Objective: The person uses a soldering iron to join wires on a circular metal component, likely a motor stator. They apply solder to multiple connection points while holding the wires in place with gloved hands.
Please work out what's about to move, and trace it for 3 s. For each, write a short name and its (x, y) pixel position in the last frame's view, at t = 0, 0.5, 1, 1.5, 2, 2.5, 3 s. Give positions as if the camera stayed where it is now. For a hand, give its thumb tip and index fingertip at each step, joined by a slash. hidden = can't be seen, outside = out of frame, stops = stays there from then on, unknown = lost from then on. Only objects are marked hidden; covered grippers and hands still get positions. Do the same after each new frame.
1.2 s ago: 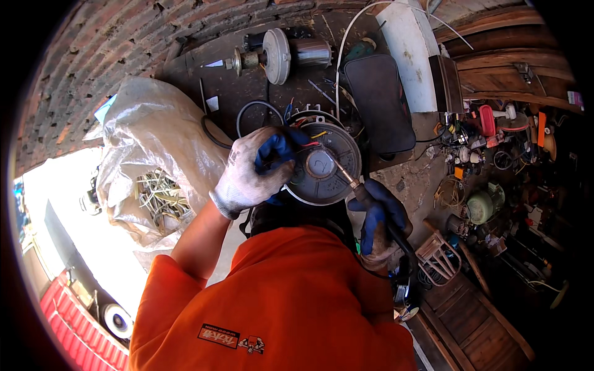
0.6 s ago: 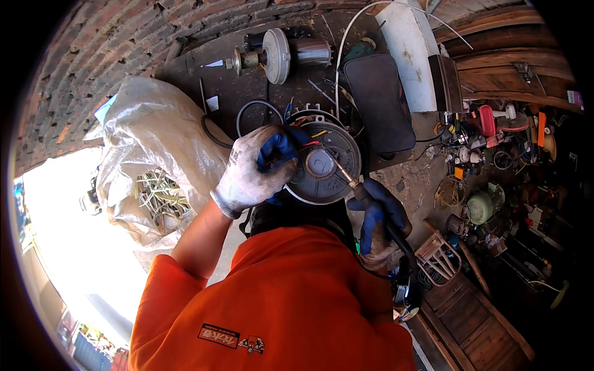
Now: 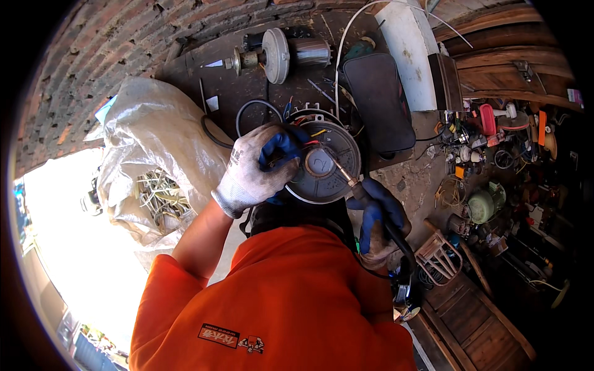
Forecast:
soldering iron with black handle: (358, 190) (359, 191) (360, 190) (449, 198) (475, 82) (456, 85) (503, 157)
left hand: (293, 166)/(289, 142) (293, 165)/(291, 142) (288, 165)/(290, 144) (286, 168)/(287, 146) (282, 196)/(269, 164) (337, 263)/(316, 254) (398, 299)/(360, 269)
right hand: (367, 207)/(371, 186) (368, 209)/(375, 189) (375, 209)/(375, 178) (453, 233)/(455, 190) (463, 98)/(459, 79) (450, 77)/(434, 59) (456, 204)/(443, 197)

